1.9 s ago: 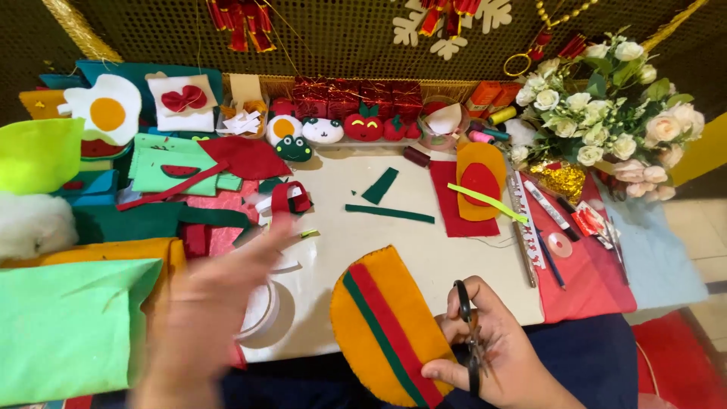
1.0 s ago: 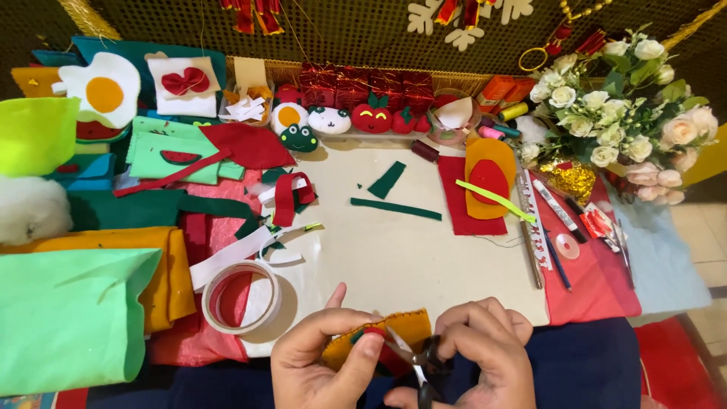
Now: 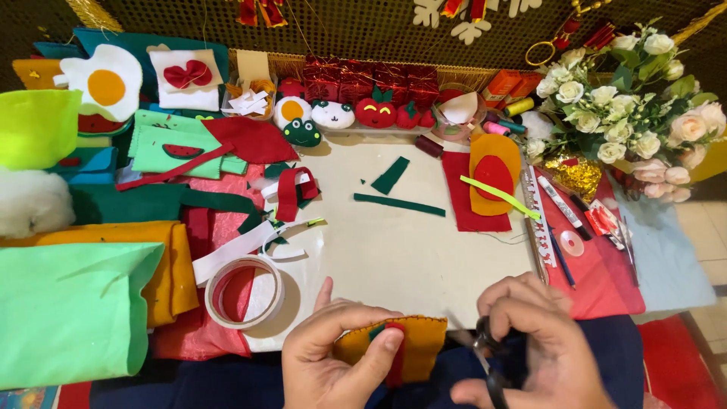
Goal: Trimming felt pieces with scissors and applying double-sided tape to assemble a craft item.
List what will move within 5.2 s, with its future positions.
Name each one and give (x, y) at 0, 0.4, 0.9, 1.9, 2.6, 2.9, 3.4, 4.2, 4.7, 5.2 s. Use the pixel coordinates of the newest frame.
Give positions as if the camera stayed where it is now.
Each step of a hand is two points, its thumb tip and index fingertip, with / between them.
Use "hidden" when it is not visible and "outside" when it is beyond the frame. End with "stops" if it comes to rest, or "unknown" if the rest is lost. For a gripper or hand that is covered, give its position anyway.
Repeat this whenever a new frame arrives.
orange felt pouch with stripes: (400, 350) (392, 359) (393, 361) (383, 272) (457, 348) (489, 394) outside outside outside outside
black-handled scissors: (482, 354) (476, 360) (476, 359) (482, 296) (550, 315) (580, 349) outside outside outside outside
left hand: (397, 331)/(392, 322) (415, 352)/(405, 348) (425, 360)/(418, 353) (306, 254)/(316, 238) (418, 332)/(394, 256) (509, 366)/(497, 357) outside outside outside outside
right hand: (452, 395)/(498, 352) (466, 407)/(529, 364) (473, 394)/(537, 360) (436, 306)/(475, 274) (488, 338)/(520, 283) (514, 376)/(552, 317) outside outside outside outside

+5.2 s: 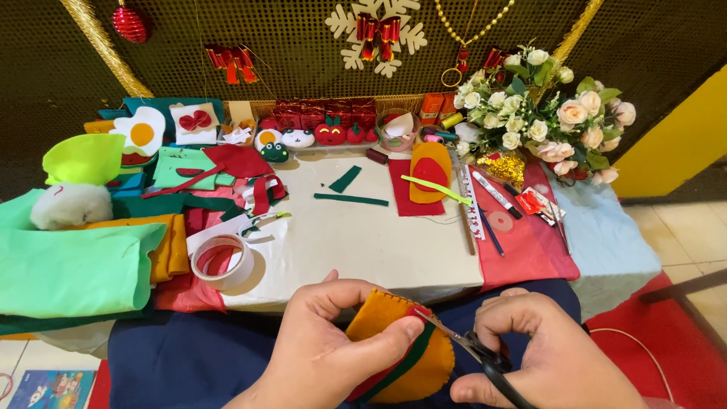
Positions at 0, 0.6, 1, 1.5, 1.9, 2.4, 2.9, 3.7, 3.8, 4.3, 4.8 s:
orange felt pouch with stripes: (400, 358) (406, 363) (407, 366) (399, 345) (382, 318) (380, 306) (396, 275) (370, 343) (370, 348) (386, 361) (389, 365)
black-handled scissors: (473, 348) (473, 353) (474, 353) (511, 327) (459, 314) (482, 267) (509, 269) (479, 295) (479, 316) (470, 352) (467, 352)
left hand: (418, 323)/(402, 333) (422, 335)/(403, 338) (424, 339)/(402, 344) (416, 314)/(405, 322) (390, 284)/(391, 263) (364, 331)/(364, 289) (347, 290)/(336, 274) (381, 316)/(378, 314) (383, 323)/(378, 322) (396, 342)/(385, 342) (400, 348)/(388, 348)
right hand: (449, 383)/(505, 357) (456, 395)/(498, 356) (464, 392)/(503, 358) (484, 376)/(478, 330) (403, 333)/(440, 296) (418, 289)/(451, 253) (466, 265)/(495, 267) (421, 333)/(442, 282) (436, 364)/(451, 317) (449, 384)/(518, 357) (446, 390)/(521, 353)

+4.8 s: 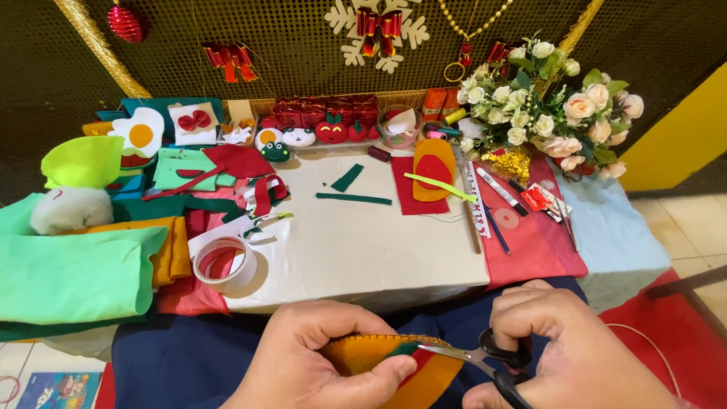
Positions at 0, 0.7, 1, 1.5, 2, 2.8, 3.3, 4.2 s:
orange felt pouch with stripes: (400, 375) (399, 375) (401, 378) (403, 379) (406, 380) (404, 375) (394, 367) (338, 248)
black-handled scissors: (479, 359) (480, 358) (480, 365) (480, 362) (477, 361) (471, 359) (527, 297) (423, 244)
left hand: (411, 357)/(398, 357) (409, 362)/(393, 363) (412, 365)/(396, 366) (415, 367)/(401, 366) (418, 370)/(403, 370) (413, 362)/(397, 364) (406, 340)/(393, 344) (284, 232)/(288, 234)
right hand: (458, 399)/(535, 360) (461, 402)/(533, 361) (465, 406)/(526, 366) (470, 406)/(527, 364) (471, 406)/(527, 355) (458, 408)/(524, 354) (476, 342)/(486, 301) (390, 257)/(425, 237)

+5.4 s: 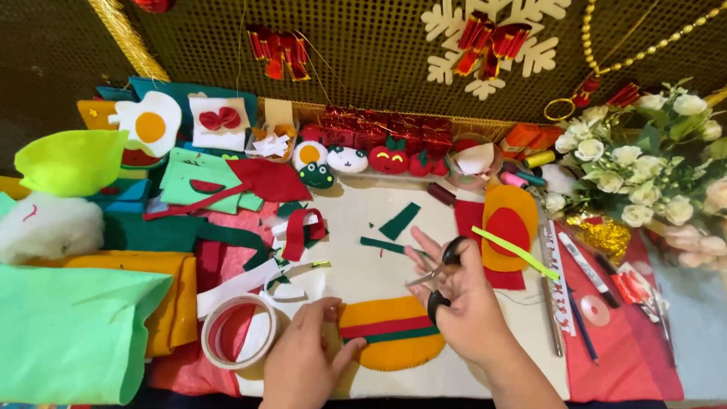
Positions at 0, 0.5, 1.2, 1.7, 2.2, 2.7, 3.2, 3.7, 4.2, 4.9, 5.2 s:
orange felt pouch with stripes: (392, 333) (399, 328) (401, 330) (401, 330) (401, 330) (401, 330) (391, 346) (416, 404) outside outside outside
black-handled scissors: (438, 274) (483, 352) (425, 390) (492, 364) (511, 347) (518, 353) (520, 359) outside outside outside outside
left hand: (364, 341)/(339, 307) (426, 402)/(396, 323) (422, 408)/(396, 328) outside/(387, 327) (425, 399)/(368, 312) (423, 400)/(382, 310) (402, 374)/(367, 308) outside/(430, 371) outside outside outside
right hand: (417, 293)/(437, 268) (440, 374)/(456, 301) outside/(408, 329) (444, 381)/(461, 330) (464, 356)/(489, 307) (467, 375)/(479, 298) (465, 366)/(478, 297) outside/(493, 368) outside outside outside

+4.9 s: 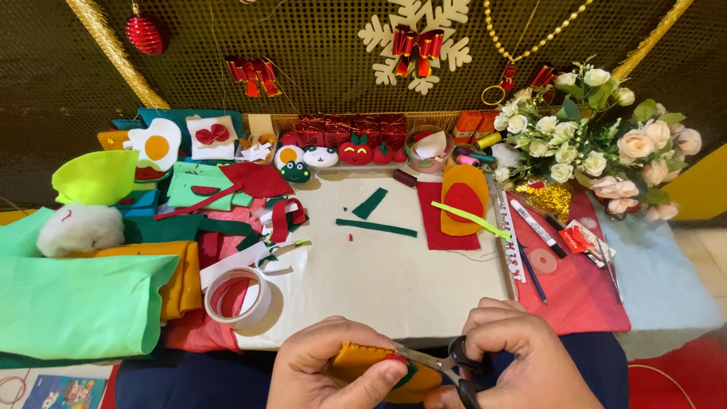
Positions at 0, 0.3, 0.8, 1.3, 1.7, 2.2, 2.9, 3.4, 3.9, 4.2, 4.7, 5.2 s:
orange felt pouch with stripes: (386, 373) (387, 372) (390, 309) (392, 295) (387, 293) (365, 283) stops
black-handled scissors: (449, 368) (451, 367) (467, 307) (425, 304) (424, 300) (453, 274) (436, 237) stops
long dark green felt strip: (376, 226) (376, 226) (376, 226) (376, 226) (376, 226) (376, 226) (378, 226) (379, 300) (380, 283) (368, 268) stops
left hand: (404, 361)/(396, 349) (407, 357)/(405, 343) (386, 321)/(337, 247) (410, 372)/(381, 295) (404, 364)/(379, 289) (384, 348)/(357, 275) (384, 341)/(357, 274) (348, 308)/(343, 259) (343, 289)/(351, 281) (327, 270)/(332, 265) (321, 274)/(320, 263) (318, 272)/(313, 250)
right hand: (428, 399)/(487, 376) (433, 396)/(487, 374) (420, 309)/(454, 296) (411, 328)/(421, 291) (427, 335)/(427, 294) (462, 313)/(463, 259) (405, 240)/(403, 233) (402, 295)/(396, 293) (411, 275)/(407, 278) (405, 265)/(408, 269) (405, 267)/(410, 270) (416, 262)/(416, 262)

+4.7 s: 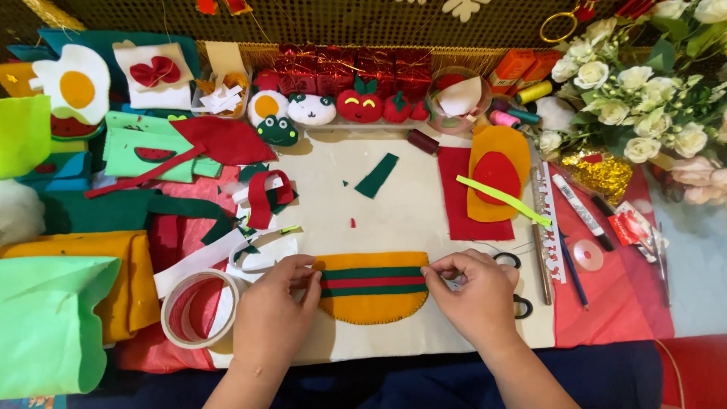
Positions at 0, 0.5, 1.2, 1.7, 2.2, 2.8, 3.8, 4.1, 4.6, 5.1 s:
left hand: (315, 279)/(313, 263) (310, 281)/(304, 251) (411, 354)/(368, 276) (313, 282)/(310, 243) (309, 282)/(305, 243) (331, 293)/(326, 261) (391, 340)/(382, 278) (391, 340)/(376, 277) (398, 343)/(382, 275) (401, 341)/(376, 271)
right hand: (424, 270)/(429, 273) (439, 267)/(439, 266) (431, 299)/(408, 273) (422, 272)/(432, 242) (421, 272)/(432, 242) (446, 272)/(446, 245) (401, 336)/(392, 269) (393, 338)/(383, 275) (437, 332)/(431, 258) (402, 337)/(387, 268)

